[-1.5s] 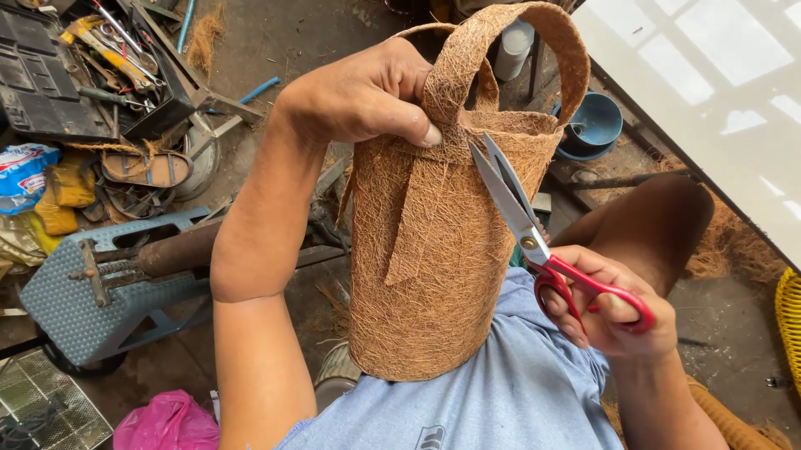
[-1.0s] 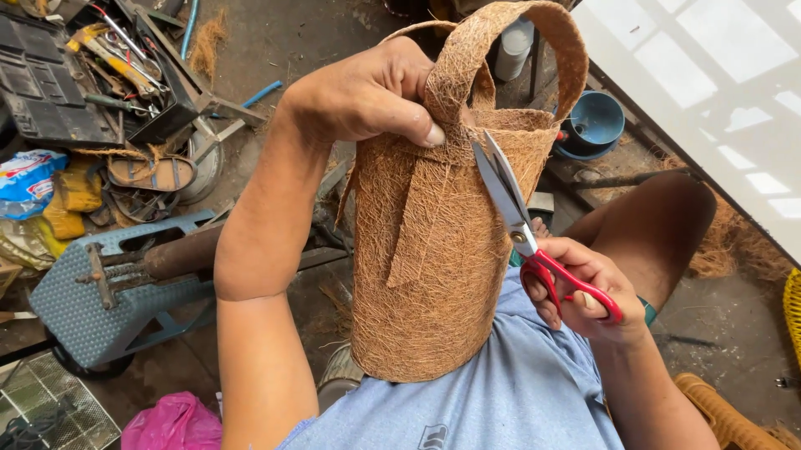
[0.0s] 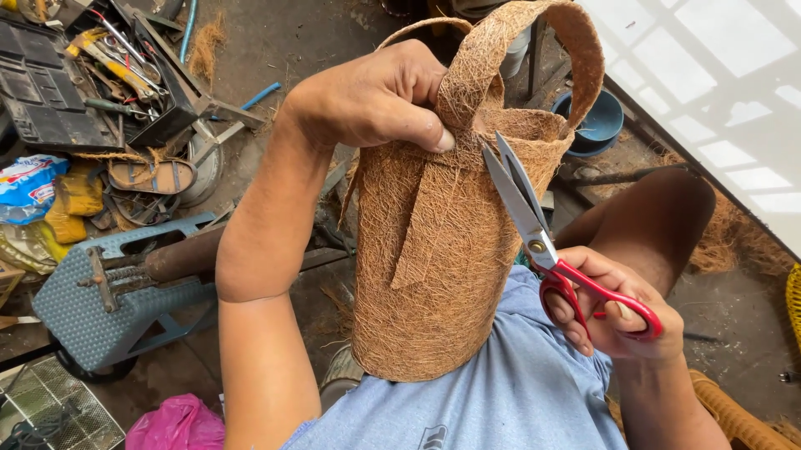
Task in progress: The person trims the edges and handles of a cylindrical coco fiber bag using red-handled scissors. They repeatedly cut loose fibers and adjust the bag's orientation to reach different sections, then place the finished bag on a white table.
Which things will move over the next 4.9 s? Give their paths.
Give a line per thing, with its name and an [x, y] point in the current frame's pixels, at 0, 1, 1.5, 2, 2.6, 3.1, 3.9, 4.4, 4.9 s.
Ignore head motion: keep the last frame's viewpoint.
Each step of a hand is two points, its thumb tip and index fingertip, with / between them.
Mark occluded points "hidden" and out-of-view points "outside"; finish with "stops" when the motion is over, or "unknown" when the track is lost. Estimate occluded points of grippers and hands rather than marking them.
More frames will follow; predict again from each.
coco fiber bag with handles: [441, 231] [446, 233] [442, 242] [444, 247] [446, 247] [450, 247] [449, 244] [455, 241] [458, 240]
red-handled scissors: [542, 250] [544, 246] [543, 226] [532, 226] [529, 224] [528, 231] [703, 138] hidden hidden
left hand: [445, 149]/[445, 157] [448, 144]/[436, 145] [425, 138]/[429, 149] [428, 147]/[442, 154] [429, 153]/[445, 154] [435, 158]/[452, 159] [430, 158]/[445, 155] [390, 160]/[416, 149] [422, 162]/[407, 152]
right hand: [614, 312]/[546, 266] [592, 312]/[550, 253] [548, 282]/[566, 232] [530, 281]/[549, 230] [510, 274]/[542, 232] [510, 288]/[539, 240] [663, 183]/[708, 145] unknown

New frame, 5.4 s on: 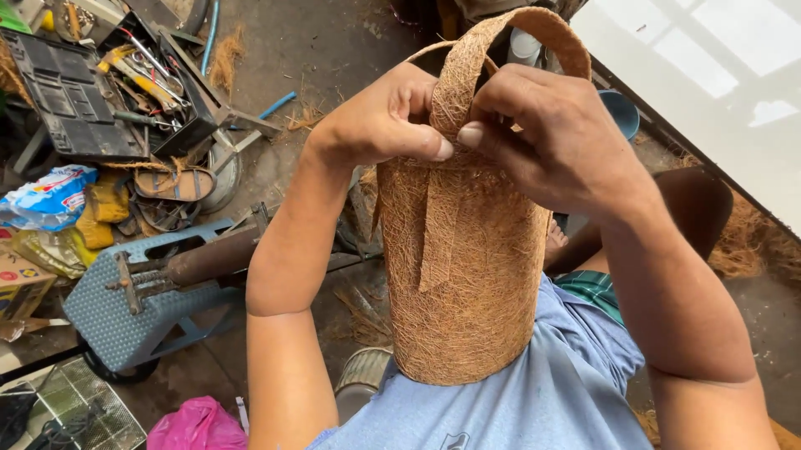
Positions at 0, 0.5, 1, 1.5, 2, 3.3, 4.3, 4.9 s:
coco fiber bag with handles: [463, 244] [462, 232] [469, 192] [505, 189] [497, 186] [555, 189] [507, 204] [464, 185]
left hand: [446, 155]/[437, 147] [431, 151]/[442, 148] [399, 106]/[424, 63] [441, 141]/[426, 88] [435, 143]/[410, 82] [441, 205]/[415, 134] [447, 251]/[443, 245] [399, 284]/[404, 252]
right hand: [462, 130]/[488, 132] [606, 74]/[602, 49] [526, 114]/[530, 101] [721, 81]/[717, 50] [587, 199]/[619, 143] [646, 188]/[664, 127] [628, 232]/[600, 189] [577, 189]/[594, 117]

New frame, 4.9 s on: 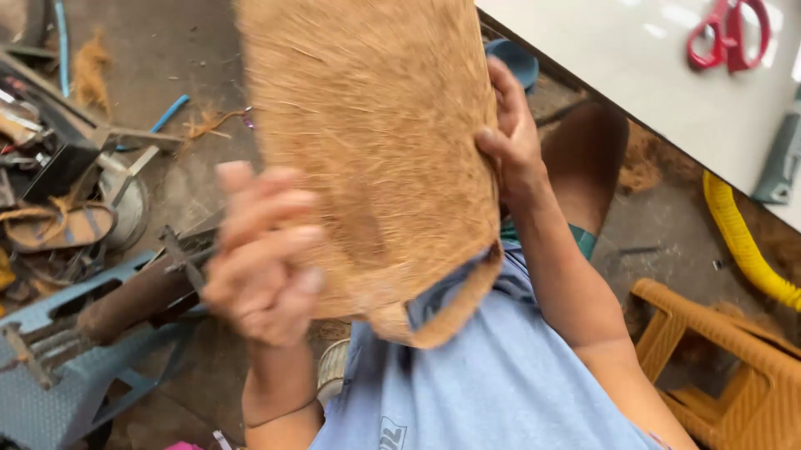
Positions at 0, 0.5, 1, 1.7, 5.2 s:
coco fiber bag with handles: [376, 156] [477, 137] [597, 0] hidden outside
left hand: [312, 276]/[309, 240] [347, 318]/[339, 259] [449, 32]/outside unknown
right hand: [483, 136]/[487, 61] [655, 124]/[695, 28] [602, 154]/[630, 107] outside unknown

